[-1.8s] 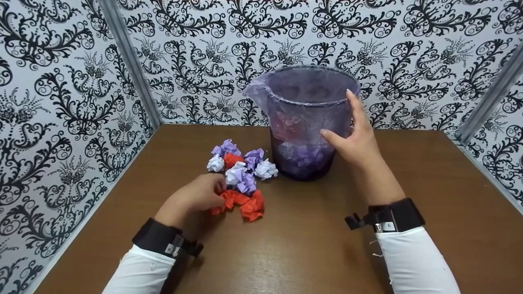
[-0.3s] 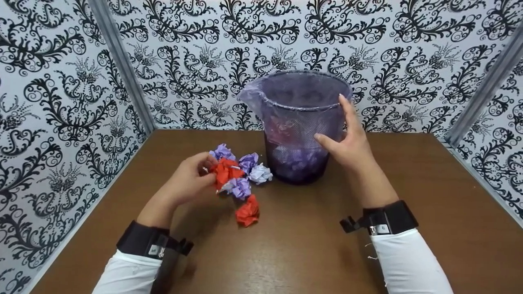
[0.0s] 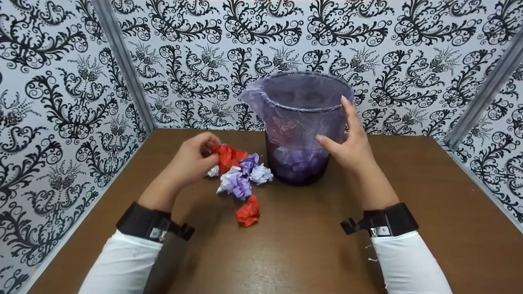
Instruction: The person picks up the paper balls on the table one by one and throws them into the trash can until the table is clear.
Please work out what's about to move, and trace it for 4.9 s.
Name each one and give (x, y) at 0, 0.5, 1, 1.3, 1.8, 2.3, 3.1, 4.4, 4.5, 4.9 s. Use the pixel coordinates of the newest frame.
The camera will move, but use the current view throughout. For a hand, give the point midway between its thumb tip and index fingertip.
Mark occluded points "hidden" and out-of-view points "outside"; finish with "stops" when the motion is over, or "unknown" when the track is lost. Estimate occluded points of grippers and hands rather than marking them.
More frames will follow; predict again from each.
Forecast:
red crumpled paper ball: (230, 157) (241, 104) (267, 71) (283, 71) (295, 75) (299, 97) (301, 130) stops
left hand: (222, 155) (234, 108) (258, 79) (275, 78) (288, 82) (293, 90) (283, 109) (257, 207) (258, 211) (256, 216)

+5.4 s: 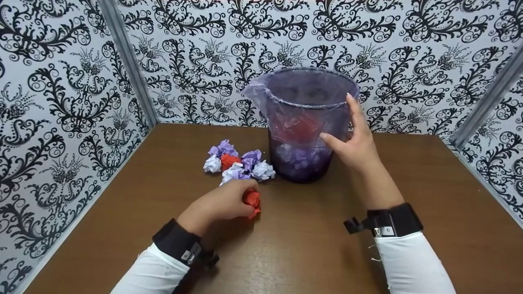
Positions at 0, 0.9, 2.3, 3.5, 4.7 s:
red crumpled paper ball: (252, 203) (242, 175) (269, 72) (295, 80) hidden
left hand: (256, 206) (247, 177) (274, 72) (301, 78) (231, 126)

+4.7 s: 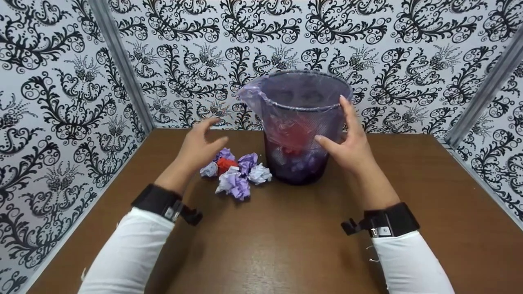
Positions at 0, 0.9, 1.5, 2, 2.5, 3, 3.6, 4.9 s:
white crumpled paper ball: (209, 170) (209, 166) (210, 167) (205, 166) (205, 144) (217, 104) (252, 74) hidden
left hand: (226, 130) (213, 168) (212, 171) (208, 169) (208, 147) (221, 108) (259, 78) (291, 86)

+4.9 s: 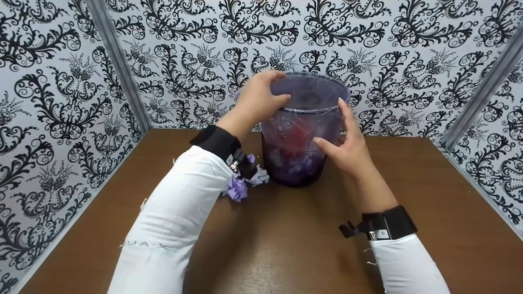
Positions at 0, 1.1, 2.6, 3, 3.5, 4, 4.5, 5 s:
purple crumpled paper ball: (218, 154) (218, 154) (219, 155) (213, 145) (212, 117) (239, 70) (281, 70) (286, 79)
left hand: (290, 88) (215, 131) (216, 160) (211, 152) (211, 124) (240, 80) (277, 79) (284, 88)

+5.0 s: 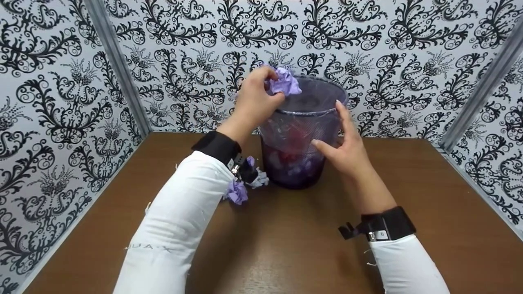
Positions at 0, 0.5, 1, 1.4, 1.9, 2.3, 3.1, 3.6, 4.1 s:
purple crumpled paper ball: (284, 82) (283, 96) hidden hidden hidden hidden hidden hidden hidden
white crumpled paper ball: (224, 186) (224, 186) (224, 186) (224, 186) (224, 186) (225, 184) (216, 186) (210, 180) (212, 146)
left hand: (282, 91) (286, 89) (258, 93) (233, 127) (229, 179) (231, 187) (218, 187) (212, 180) (214, 147)

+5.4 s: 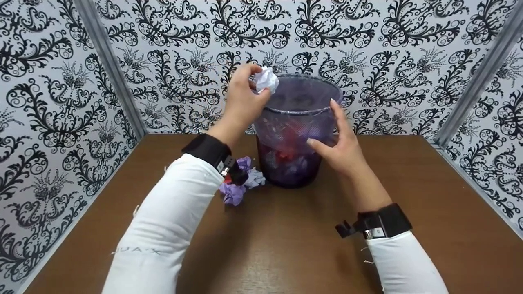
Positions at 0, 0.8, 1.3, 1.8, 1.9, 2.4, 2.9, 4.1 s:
purple crumpled paper ball: (233, 194) (233, 194) (233, 194) (233, 194) (233, 194) (229, 192) (226, 194) (253, 84)
left hand: (268, 82) (264, 91) (236, 123) (239, 180) (239, 186) (236, 197) (233, 198) (266, 83)

